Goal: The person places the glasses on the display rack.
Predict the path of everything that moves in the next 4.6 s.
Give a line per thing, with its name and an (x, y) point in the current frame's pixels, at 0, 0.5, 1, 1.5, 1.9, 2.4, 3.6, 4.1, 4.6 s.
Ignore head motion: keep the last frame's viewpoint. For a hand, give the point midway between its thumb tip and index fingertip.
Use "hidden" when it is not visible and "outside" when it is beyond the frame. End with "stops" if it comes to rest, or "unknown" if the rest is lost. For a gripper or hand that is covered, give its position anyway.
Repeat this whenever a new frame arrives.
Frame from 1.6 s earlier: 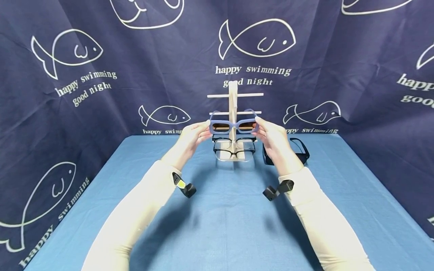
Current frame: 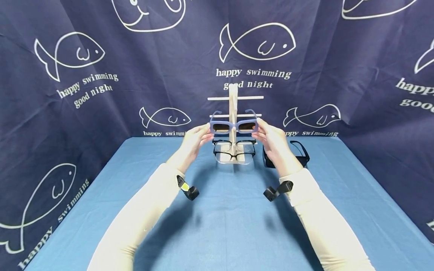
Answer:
left hand: (214, 125) (214, 136) (220, 143) (227, 145) (233, 147) (240, 149) (260, 150) (266, 152) (272, 155)
right hand: (260, 122) (262, 122) (266, 128) (273, 137) (277, 139) (284, 141) (309, 144) (313, 145) (314, 148)

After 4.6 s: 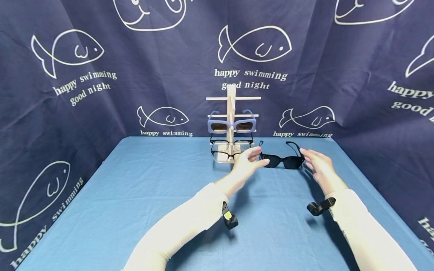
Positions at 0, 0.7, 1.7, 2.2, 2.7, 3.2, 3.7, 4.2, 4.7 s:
right hand: (309, 148) (307, 153) (306, 158) (305, 157) (305, 157) (306, 157) (310, 158) (311, 158) (315, 157)

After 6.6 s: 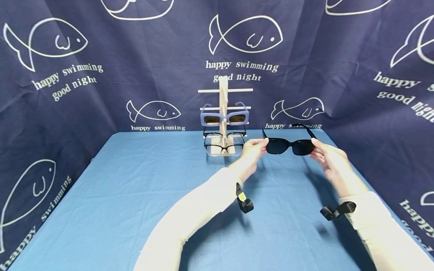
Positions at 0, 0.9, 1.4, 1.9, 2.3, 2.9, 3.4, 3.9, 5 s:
black sunglasses: (290, 145) (293, 137) (294, 132) (296, 128) (296, 121) (291, 113) (288, 105) (282, 100) (262, 89)
left hand: (273, 140) (274, 132) (273, 126) (274, 122) (273, 115) (268, 105) (265, 96) (257, 92) (237, 80)
right hand: (318, 141) (323, 132) (324, 126) (328, 123) (329, 119) (325, 109) (324, 102) (317, 97) (296, 85)

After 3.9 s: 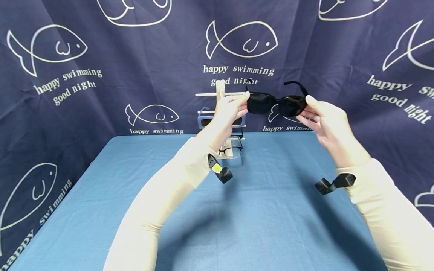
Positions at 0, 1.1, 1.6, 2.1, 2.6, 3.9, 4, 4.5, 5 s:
black sunglasses: (277, 103) (257, 92) (243, 87) (229, 90) (225, 95) (222, 103) stops
left hand: (253, 95) (233, 83) (217, 81) (205, 84) (203, 89) (201, 98) (202, 98) (202, 101) (199, 103)
right hand: (311, 100) (290, 89) (275, 83) (259, 84) (255, 89) (250, 98) (251, 99) (255, 103) (253, 109)

